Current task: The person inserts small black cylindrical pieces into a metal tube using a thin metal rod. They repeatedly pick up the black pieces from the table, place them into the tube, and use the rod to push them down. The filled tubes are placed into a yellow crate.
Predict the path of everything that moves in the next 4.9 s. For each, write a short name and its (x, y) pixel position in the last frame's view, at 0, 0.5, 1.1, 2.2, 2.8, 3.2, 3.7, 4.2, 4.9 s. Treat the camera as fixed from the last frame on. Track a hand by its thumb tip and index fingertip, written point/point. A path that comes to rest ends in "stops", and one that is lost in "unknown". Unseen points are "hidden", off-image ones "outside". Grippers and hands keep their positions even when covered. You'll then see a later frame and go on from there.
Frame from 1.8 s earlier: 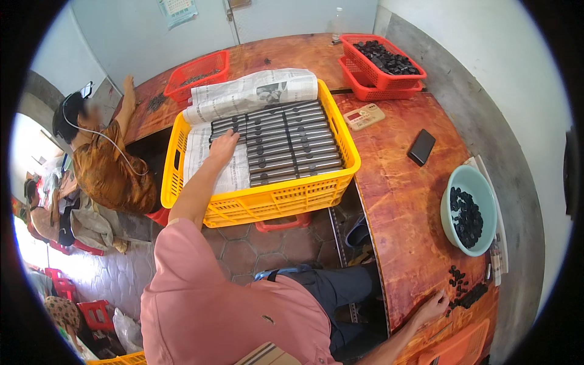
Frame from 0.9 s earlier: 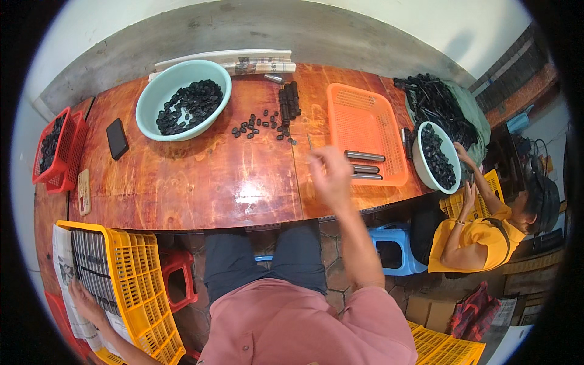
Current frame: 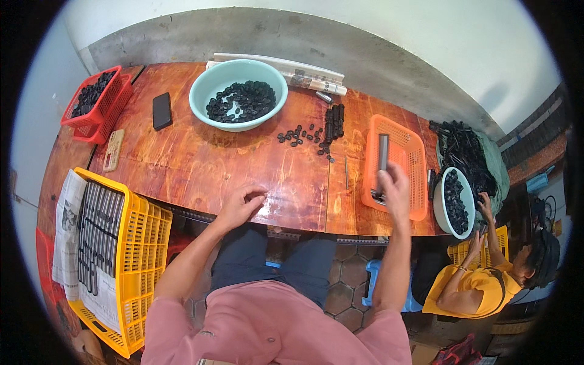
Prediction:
gray metal tube: (382, 162) (275, 192) (270, 192) stops
thin metal rod: (347, 172) (347, 172) (347, 172) (346, 171) (298, 182) (295, 183) (291, 195) (304, 180) (294, 189)
left hand: (263, 198)/(265, 193) (272, 186)/(275, 175) (273, 191)/(276, 178) (269, 184)/(272, 175) stops
right hand: (379, 172)/(381, 165) (286, 196)/(274, 196) (278, 196)/(267, 200) (348, 176)/(353, 172) (301, 178)/(293, 177) (293, 181)/(287, 179) (290, 185)/(288, 178) (299, 181)/(291, 174) (286, 188)/(285, 185)

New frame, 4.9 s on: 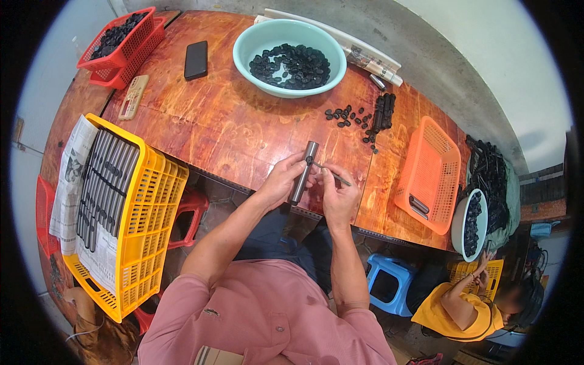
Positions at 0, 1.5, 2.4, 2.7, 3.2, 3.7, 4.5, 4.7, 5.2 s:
gray metal tube: (304, 172) (299, 172) (301, 171) (301, 171) (301, 171) (302, 170) (305, 171) (303, 172) (300, 205)
thin metal rod: (332, 173) hidden (388, 167) stops
small black oval piece: hidden hidden (352, 140) (343, 145) (342, 153) (339, 155) (311, 159) (309, 160) hidden
left hand: (305, 162)/(313, 155) (300, 159)/(306, 154) (303, 160)/(308, 155) (303, 160)/(308, 157) (302, 160)/(308, 156) (304, 162)/(310, 153) (306, 164)/(313, 151) (304, 162)/(312, 155) (312, 185)/(314, 200)
right hand: (325, 172)/(325, 168) (379, 162)/(381, 158) (356, 141)/(357, 137) (346, 145)/(345, 141) (343, 155)/(348, 150) (339, 158)/(346, 152) (315, 165)/(318, 156) (313, 168)/(315, 158) (317, 179)/(319, 168)

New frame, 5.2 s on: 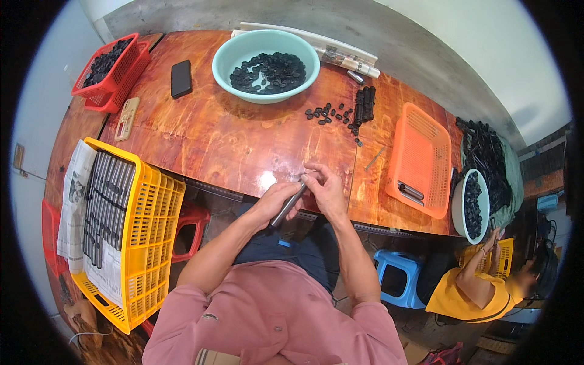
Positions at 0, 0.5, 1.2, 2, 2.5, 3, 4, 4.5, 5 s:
gray metal tube: (289, 203) (292, 209) (302, 189) (297, 163) (295, 167) (297, 173) (145, 204) (104, 252) (109, 244)
left hand: (299, 183)/(303, 197) (301, 189)/(307, 200) (305, 195)/(304, 195) (298, 172)/(298, 158) (300, 175)/(301, 160) (300, 178)/(301, 165) (148, 196)/(155, 198) (108, 254)/(102, 249) (108, 244)/(104, 241)
right hand: (304, 176)/(305, 166) (309, 182)/(308, 171) (320, 180)/(319, 168) (316, 168)/(315, 158) (309, 139)/(313, 138) (312, 141)/(316, 141) (338, 125)/(336, 133) (332, 125)/(333, 133) (329, 135)/(331, 138)

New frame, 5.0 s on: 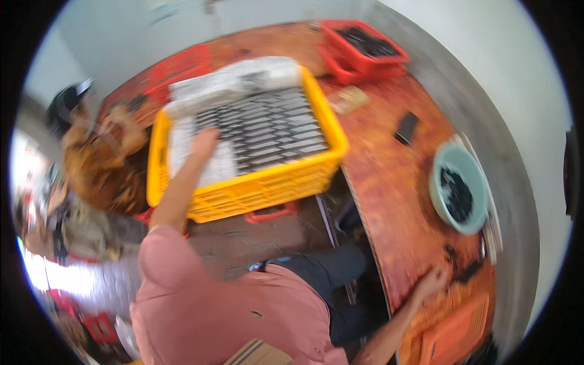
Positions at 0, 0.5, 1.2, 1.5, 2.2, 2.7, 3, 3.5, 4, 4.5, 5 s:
gray metal tube: (436, 342) (436, 342) (436, 342) (432, 340) (446, 310) (405, 284) (405, 279) (414, 256) stops
left hand: (215, 142)/(215, 137) (209, 139)/(206, 133) (303, 199)/(311, 196) (338, 277)/(344, 276) (404, 298)/(410, 291) (396, 284)/(403, 277) (397, 275)/(402, 272) (413, 244)/(414, 249) (410, 254)/(414, 254) stops
right hand: (437, 263)/(434, 265) (431, 259)/(430, 262) (467, 292)/(469, 293) (436, 341)/(437, 338) (430, 317)/(438, 316) (383, 291)/(396, 287) (383, 284)/(398, 280) (443, 255)/(448, 252) (441, 256)/(443, 257) (441, 259)/(445, 255) (433, 261)/(439, 255)

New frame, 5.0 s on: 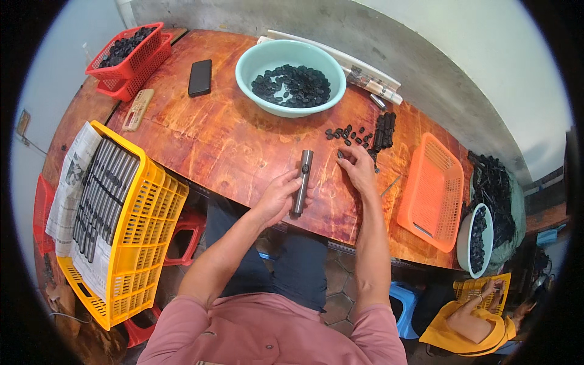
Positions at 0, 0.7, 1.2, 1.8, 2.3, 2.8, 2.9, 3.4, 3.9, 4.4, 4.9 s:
gray metal tube: (302, 182) (304, 184) (298, 193) (313, 208) (318, 202) (321, 179) (321, 179) (320, 183) stops
small black oval piece: (340, 155) (311, 172) hidden hidden hidden hidden hidden hidden hidden hidden hidden
left hand: (300, 178)/(308, 172) (305, 181)/(312, 168) (300, 177)/(309, 187) (312, 200)/(313, 214) (317, 206)/(319, 198) (320, 188)/(325, 174) (320, 189)/(326, 175) (319, 193)/(325, 179) stops
right hand: (340, 160)/(342, 149) (312, 179)/(315, 168) (313, 189)/(319, 173) (322, 195)/(323, 184) (336, 194)/(333, 183) (338, 181)/(337, 173) (337, 184)/(335, 176) (337, 174)/(337, 172) (335, 157)/(340, 159) (333, 163)/(337, 162) (338, 161)/(341, 163)

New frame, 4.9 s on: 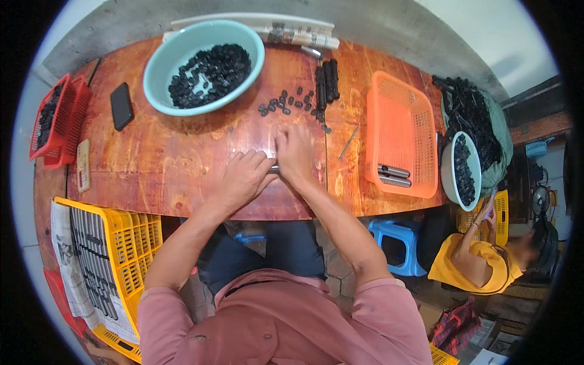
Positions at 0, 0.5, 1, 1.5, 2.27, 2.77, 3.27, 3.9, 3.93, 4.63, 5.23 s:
gray metal tube: (270, 169) (229, 191) (157, 272) (110, 309) (111, 302) (110, 300) (117, 316) stops
gray metal tube: (394, 171) (394, 171) (394, 171) (394, 171) (394, 171) (394, 171) (394, 171) (391, 153) (393, 151) (252, 171) (251, 172)
left hand: (274, 176)/(271, 163) (235, 188)/(243, 191) (169, 273)/(159, 257) (117, 310)/(109, 306) (117, 293)/(111, 291) (114, 298)/(107, 291) (98, 292)/(91, 287) (246, 237)/(252, 231) (246, 232)/(252, 226) (249, 154)/(256, 144) (257, 164)/(260, 149)
right hand: (283, 134)/(287, 134) (290, 129)/(288, 133) outside outside (246, 286)/(217, 268) (238, 262)/(216, 250) (323, 124)/(323, 118) (403, 162)/(404, 156) (404, 160)/(405, 154) (266, 173)/(273, 167) (289, 117)/(291, 114)

